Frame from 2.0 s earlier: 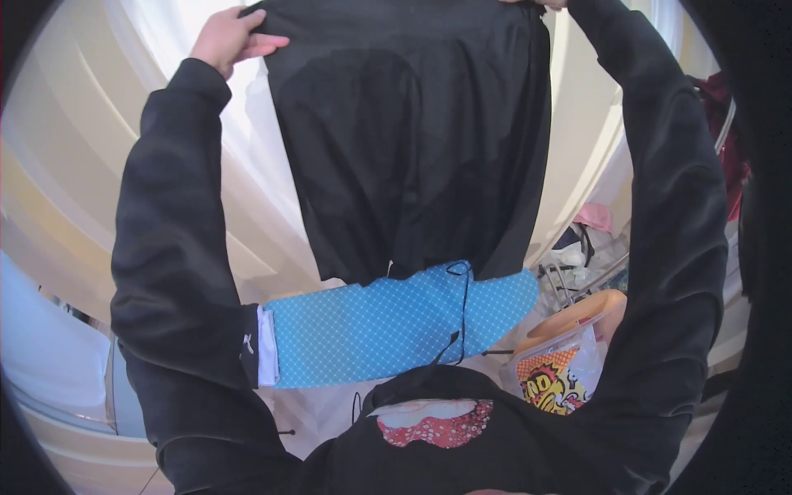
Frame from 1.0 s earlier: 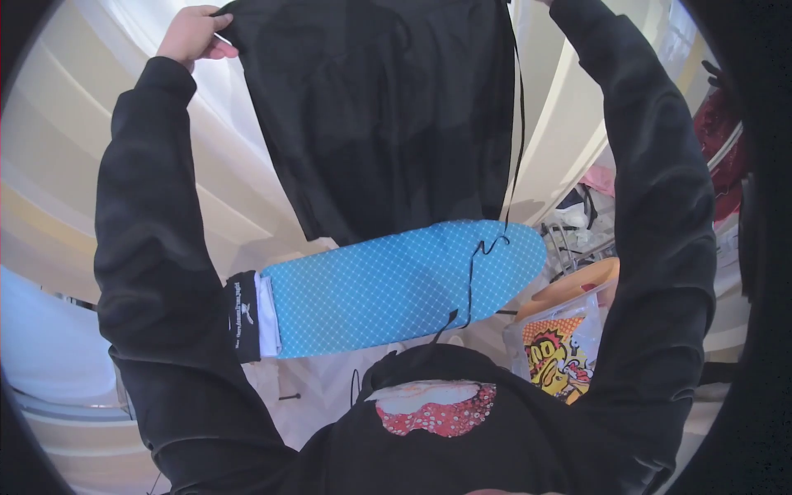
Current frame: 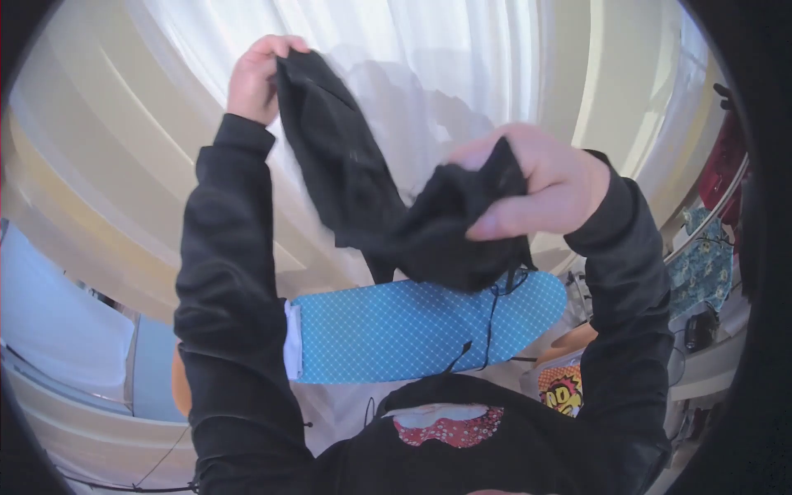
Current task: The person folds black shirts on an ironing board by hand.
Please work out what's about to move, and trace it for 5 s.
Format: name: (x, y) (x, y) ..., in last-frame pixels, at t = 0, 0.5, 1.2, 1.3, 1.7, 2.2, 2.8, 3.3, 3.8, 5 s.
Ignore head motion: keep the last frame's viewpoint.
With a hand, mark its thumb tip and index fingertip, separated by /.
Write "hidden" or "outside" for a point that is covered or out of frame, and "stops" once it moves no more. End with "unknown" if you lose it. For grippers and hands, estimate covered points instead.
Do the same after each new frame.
black garment with tie strings: (396, 217) (416, 213) (442, 193) (436, 170) (400, 110) (393, 209) (347, 249) (357, 227) (330, 217) (504, 193)
left hand: (290, 66)/(285, 61) (382, 70)/(390, 94) (378, 61)/(370, 67) (355, 25)/(348, 31) outside unknown
right hand: (459, 191)/(440, 183) (421, 117)/(420, 94) (450, 126)/(451, 94) (465, 160)/(468, 128) (453, 249)/(451, 243) (439, 364)/(429, 350) (422, 379)/(429, 374) (459, 258)/(450, 241) (465, 242)/(464, 238) (675, 137)/(677, 122)

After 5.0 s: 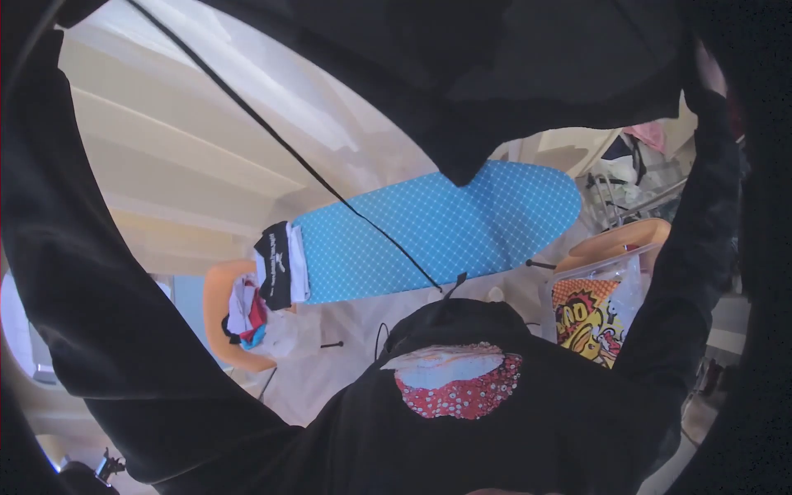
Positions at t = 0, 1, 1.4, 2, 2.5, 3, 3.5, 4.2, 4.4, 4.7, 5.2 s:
black garment with tie strings: (445, 56) (534, 97) (630, 60) (432, 98) (440, 235) (447, 239) (447, 242) (428, 238) (424, 240) (425, 240) (410, 245)
left hand: (100, 51)/(105, 58) (323, 277)/(326, 281) (281, 245)/(289, 245) (124, 126)/(136, 113) (302, 296)/(304, 294) (308, 286)/(309, 287) (305, 288)/(297, 287) (371, 291)/(377, 289) (367, 291)/(378, 293) (377, 296)/(381, 295) (348, 312)/(354, 318)

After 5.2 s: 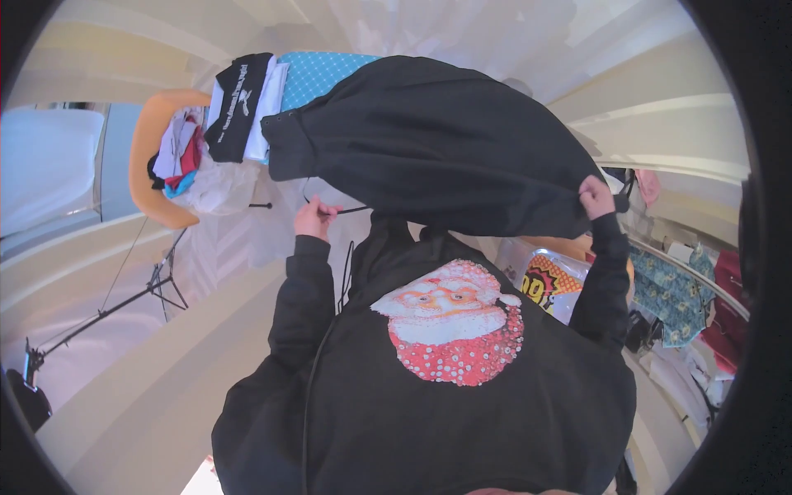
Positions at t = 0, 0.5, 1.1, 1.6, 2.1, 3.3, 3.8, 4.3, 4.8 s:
black garment with tie strings: (433, 148) (440, 144) (501, 154) (506, 156) (497, 161) (497, 159) (496, 151) (468, 138) (455, 116)
left hand: (319, 197)/(325, 207) (406, 196)/(419, 209) (440, 153)/(461, 161) (444, 135)/(463, 141) (417, 120)/(438, 128) (410, 139)/(400, 138) (407, 138)/(400, 138) (411, 140)/(404, 143) (408, 109)/(405, 111)
right hand: (585, 189)/(582, 189) (555, 142)/(549, 142) (438, 204)/(445, 173) (458, 208)/(454, 199) (604, 202)/(598, 200) (623, 187)/(620, 183) (609, 187)/(602, 180) (527, 185)/(525, 175) (520, 136)/(519, 133)

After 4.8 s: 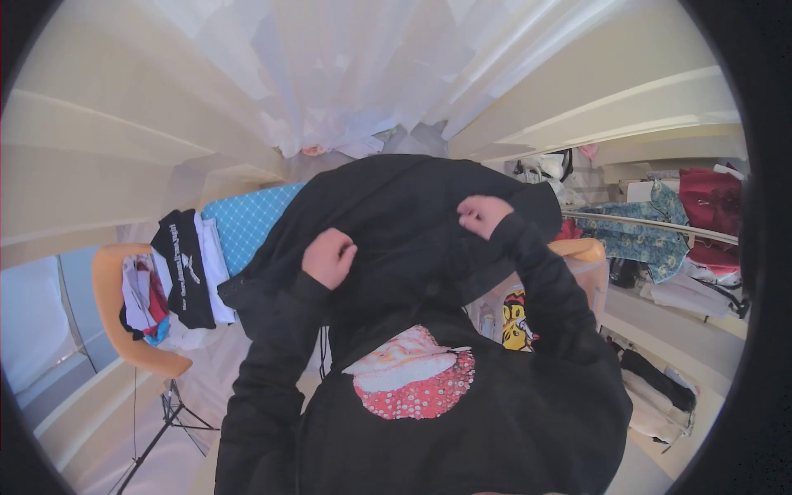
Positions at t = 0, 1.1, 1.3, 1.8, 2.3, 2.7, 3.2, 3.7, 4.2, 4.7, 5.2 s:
black garment with tie strings: (396, 229) (441, 218) (447, 198) (453, 192) (462, 212) (433, 229) (425, 226) (391, 236) (413, 222) (444, 226) (442, 223)
left hand: (351, 244)/(348, 244) (421, 145)/(408, 145) (431, 122)/(432, 118) (487, 246)/(493, 243) (434, 243)/(444, 210) (366, 269)/(371, 266) (374, 271)/(370, 271) (366, 270)/(367, 262) (338, 250)/(329, 245) (391, 226)/(392, 213) (387, 229)/(388, 227)
right hand: (463, 220)/(462, 214) (556, 232)/(550, 233) (536, 208)/(529, 207) (560, 207)/(540, 197) (555, 206)/(560, 208) (554, 220)/(559, 211) (527, 150)/(525, 148) (414, 164)/(406, 163) (456, 130)/(455, 127) (509, 216)/(513, 207) (541, 153)/(543, 157)

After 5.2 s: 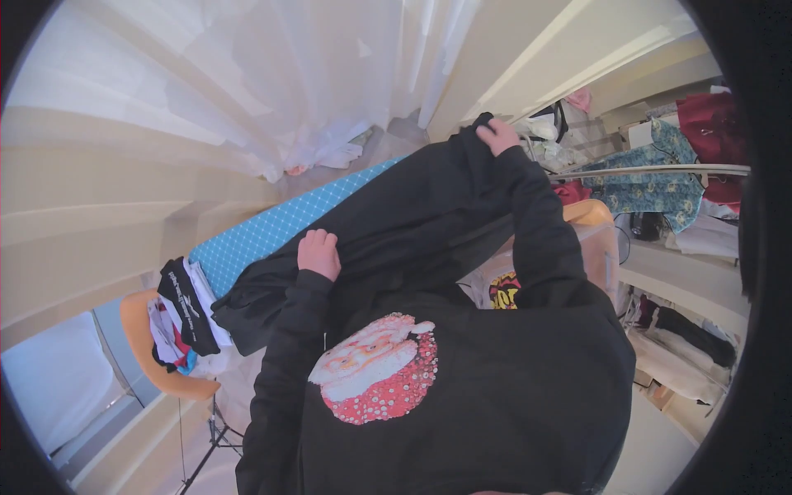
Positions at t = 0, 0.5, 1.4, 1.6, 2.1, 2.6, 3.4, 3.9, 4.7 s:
black garment with tie strings: (384, 229) (392, 234) (398, 231) (393, 225) (389, 232) (410, 224) (356, 258) (348, 257) (419, 259)
left hand: (331, 246)/(332, 243) (328, 247)/(328, 246) (331, 254)/(334, 252) (330, 255)/(332, 252) (325, 259)/(327, 256) (327, 257)/(329, 255) (237, 292)/(219, 286) (234, 320)/(235, 321) (328, 305)/(320, 272)
right hand: (486, 125)/(494, 128) (494, 149)/(504, 153) (491, 118)/(493, 125) (474, 122)/(487, 128) (474, 120)/(479, 120) (513, 177)/(527, 167) (382, 243)/(384, 215) (315, 283)/(304, 258) (339, 263)/(331, 247)

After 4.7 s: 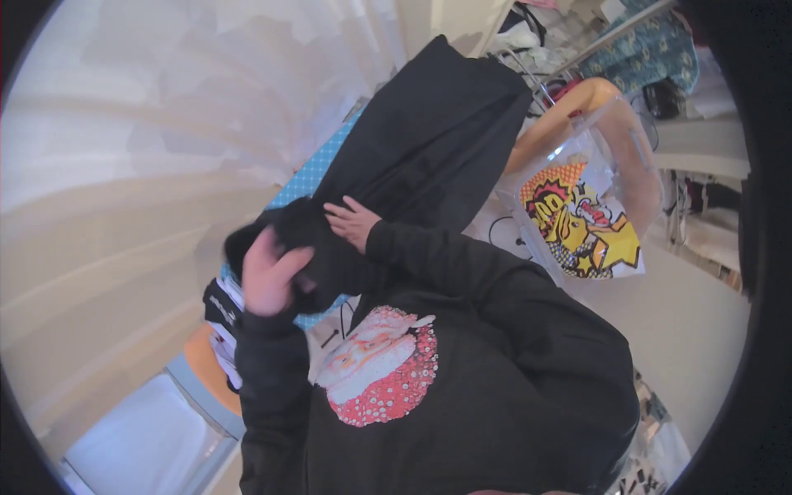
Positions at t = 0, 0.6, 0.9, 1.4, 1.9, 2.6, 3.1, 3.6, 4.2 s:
black garment with tie strings: (402, 167) (428, 157) (411, 158) (415, 160) (417, 161) (378, 197) (356, 208) (366, 202) (364, 198)
left hand: (318, 244)/(307, 217) (325, 225)/(316, 224) (336, 224)/(339, 223) (337, 222)/(332, 219) (330, 226)/(316, 217) (282, 280)/(279, 280) (305, 272)/(278, 263) (335, 251)/(312, 233) (346, 232)/(329, 206)
right hand: (348, 219)/(335, 205) (337, 215)/(331, 227) (340, 227)/(372, 225) (372, 218)/(383, 216) (514, 171)/(485, 176) (501, 178)/(512, 177) (405, 114)/(419, 103) (440, 146)/(452, 154) (421, 136)/(434, 126)

